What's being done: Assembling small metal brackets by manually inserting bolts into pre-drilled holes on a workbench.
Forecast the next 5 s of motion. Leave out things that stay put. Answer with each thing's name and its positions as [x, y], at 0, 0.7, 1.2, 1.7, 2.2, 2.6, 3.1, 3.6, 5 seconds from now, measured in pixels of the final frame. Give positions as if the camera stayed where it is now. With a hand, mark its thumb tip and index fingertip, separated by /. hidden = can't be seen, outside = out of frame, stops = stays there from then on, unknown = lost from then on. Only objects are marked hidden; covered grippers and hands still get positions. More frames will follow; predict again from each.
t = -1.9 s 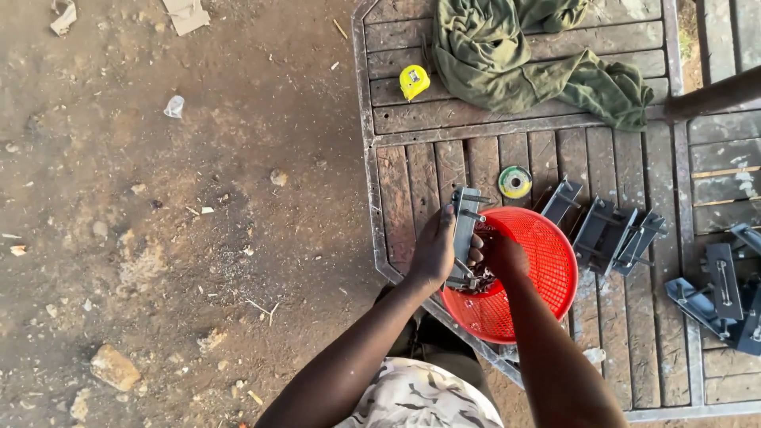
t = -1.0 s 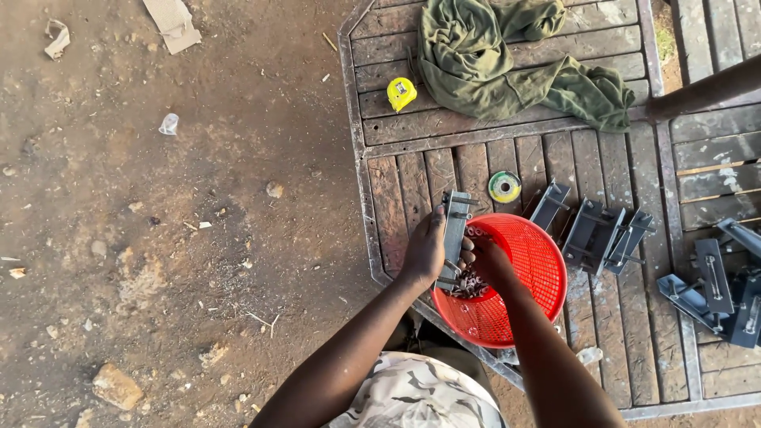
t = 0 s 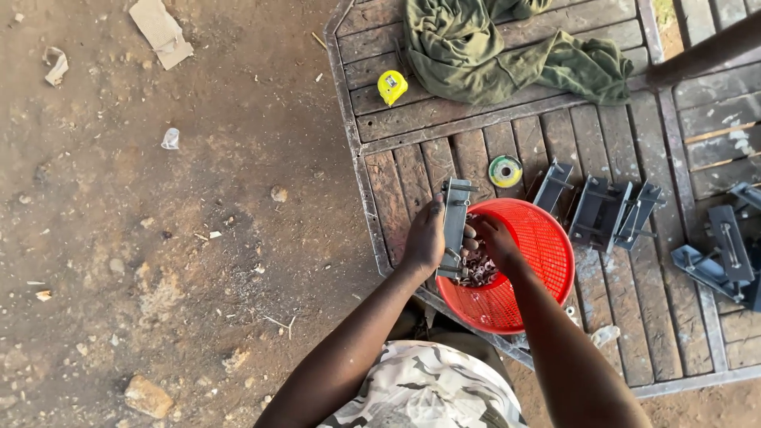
grey metal bracket with bolts: [454, 228] [454, 229] [457, 225] [454, 227] [480, 237] [557, 290] [622, 315] [636, 326] [636, 330]
left hand: [440, 199]/[450, 204] [444, 195]/[465, 208] [456, 197]/[469, 201] [451, 196]/[471, 208] [477, 210]/[476, 225] [562, 270]/[541, 273] [638, 303]/[604, 299] [659, 315]/[618, 308] [658, 319]/[620, 309]
right hand: [466, 224]/[461, 225] [466, 263]/[459, 254] [497, 238]/[495, 239] [489, 238]/[490, 243] [505, 261]/[514, 260] [568, 306]/[572, 288] [631, 334]/[617, 339] [655, 339]/[636, 347] [639, 343]/[619, 347]

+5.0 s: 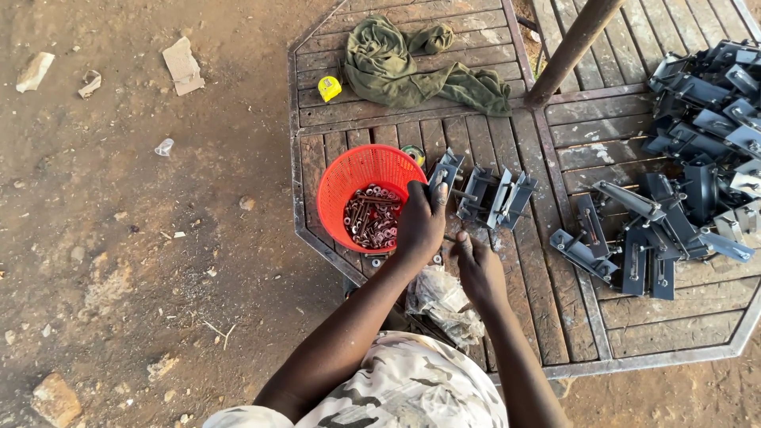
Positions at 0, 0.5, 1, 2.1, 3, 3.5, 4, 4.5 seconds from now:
grey metal bracket with bolts: [440, 206] [445, 209] [463, 212] [479, 217] [477, 218] [476, 221] [469, 223] [476, 226]
left hand: [445, 184]/[434, 195] [451, 188]/[440, 199] [466, 200]/[455, 210] [488, 216]/[466, 212] [485, 210]/[465, 212] [482, 211]/[468, 217] [469, 204]/[467, 222] [477, 213]/[471, 227]
right hand: [456, 233]/[455, 254] [507, 237]/[482, 249] [514, 236]/[500, 231] [522, 220]/[497, 247] [517, 217]/[501, 239] [517, 221]/[498, 246] [510, 246]/[502, 237] [510, 232]/[507, 218]

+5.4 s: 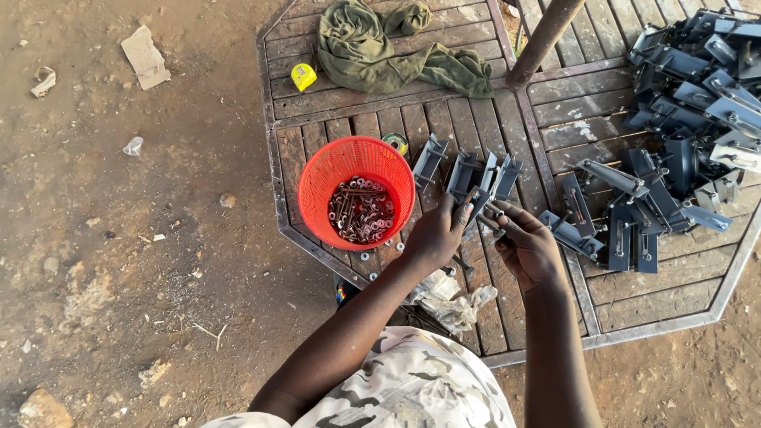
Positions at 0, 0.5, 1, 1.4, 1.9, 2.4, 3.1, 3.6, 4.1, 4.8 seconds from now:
grey metal bracket with bolts: [470, 219] [473, 219] [472, 218] [472, 218] [471, 218] [474, 218] [472, 217] [475, 219] [473, 217] [457, 210]
left hand: [472, 207]/[460, 217] [474, 207]/[463, 214] [471, 205]/[461, 214] [471, 205]/[461, 213] [470, 206]/[459, 216] [472, 208]/[461, 216] [472, 207]/[462, 217] [474, 207]/[465, 217] [472, 202]/[464, 215] [459, 188]/[455, 201]
right hand: [500, 220]/[498, 204] [507, 213]/[511, 217] [502, 215]/[506, 208] [509, 206]/[501, 212] [517, 206]/[503, 214] [509, 210]/[501, 214] [495, 205]/[489, 211] [517, 203]/[503, 221] [517, 200]/[501, 209] [455, 235]/[458, 231]

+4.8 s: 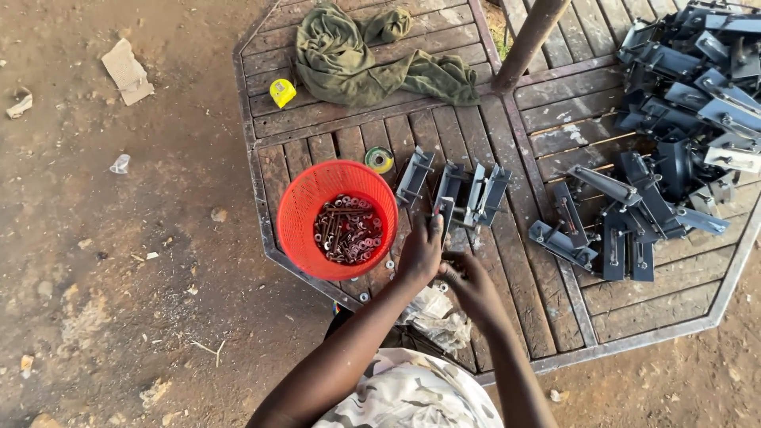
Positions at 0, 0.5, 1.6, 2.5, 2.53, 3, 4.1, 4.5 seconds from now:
grey metal bracket with bolts: [442, 231] [471, 242] [516, 211] stops
handful of small metal nuts: hidden hidden hidden hidden hidden [452, 256] [472, 268] [473, 269]
left hand: [440, 214]/[438, 226] [459, 237]/[456, 233] [336, 197]/[335, 205] [363, 237]/[365, 243] [362, 236]/[364, 242] [366, 236]/[369, 238] [369, 238]/[373, 238] [376, 246]/[377, 244]
right hand: [439, 262]/[443, 255] [465, 263]/[469, 266] [503, 256]/[507, 254] [459, 267]/[458, 270] [459, 267]/[458, 271] [447, 230]/[444, 233] [470, 242]/[468, 242] [472, 244]/[470, 244]

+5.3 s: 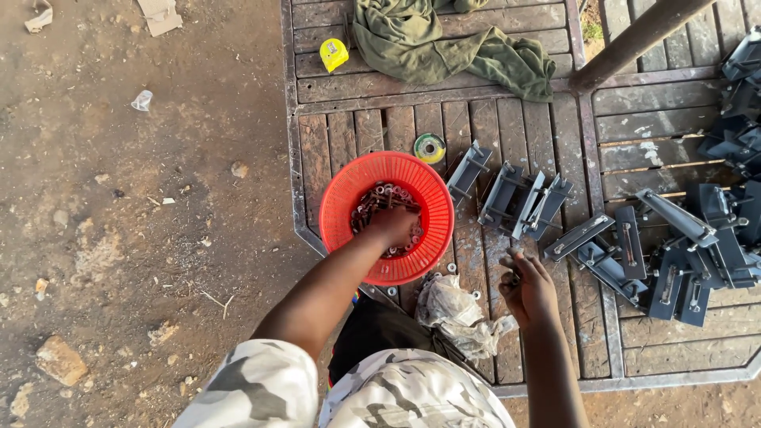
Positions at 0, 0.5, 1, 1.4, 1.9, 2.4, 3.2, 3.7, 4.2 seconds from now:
handful of small metal nuts: [511, 281] [454, 248] [443, 257] [454, 250] [467, 248] [465, 247] [480, 252] stops
left hand: [413, 242]/[412, 236] [439, 227]/[436, 210] [394, 212]/[393, 198] [393, 202]/[392, 190] [407, 193]/[399, 194] [386, 197]/[383, 204] [390, 198]/[389, 203] [391, 202]/[393, 206] [418, 210]/[404, 200]
right hand: [520, 255]/[513, 251] [465, 215]/[443, 210] [452, 245]/[438, 241] [462, 239]/[449, 236] [478, 236]/[466, 233] [476, 235]/[465, 233] [491, 238]/[480, 236] [497, 239]/[485, 236] [499, 237]/[484, 234]

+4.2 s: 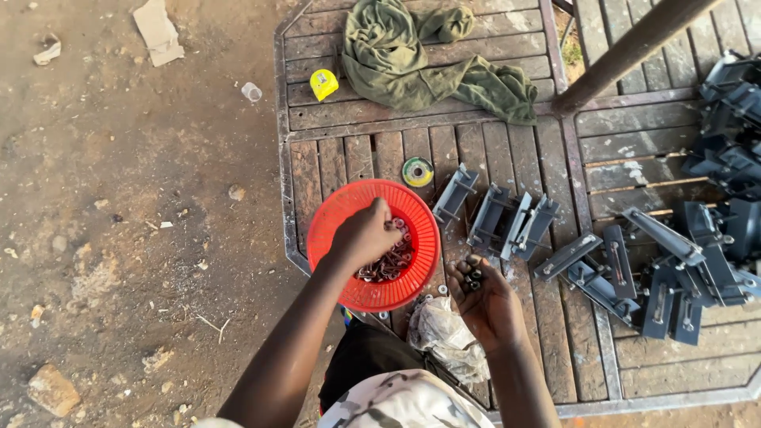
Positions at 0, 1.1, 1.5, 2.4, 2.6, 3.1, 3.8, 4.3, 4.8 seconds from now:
grey metal bracket with bolts: [453, 195] [462, 185] [493, 191] [469, 264] [472, 275] [471, 274] [370, 256] [357, 264] [378, 279]
handful of small metal nuts: [471, 277] [539, 301] [538, 290] [504, 320] [498, 324] hidden hidden hidden hidden
left hand: [403, 234]/[390, 225] [453, 201]/[433, 190] [503, 199]/[486, 189] [462, 220]/[456, 227] [467, 231]/[452, 236] [460, 231]/[461, 236] [357, 217]/[382, 226] [349, 225]/[372, 249] [372, 241]/[392, 254]
right hand: [483, 260]/[469, 258] [554, 292]/[545, 291] [555, 277]/[543, 267] [516, 304]/[509, 291] [503, 310]/[501, 297] [493, 304]/[493, 293] [428, 256]/[422, 263] [420, 268]/[415, 268] [434, 266]/[426, 291]

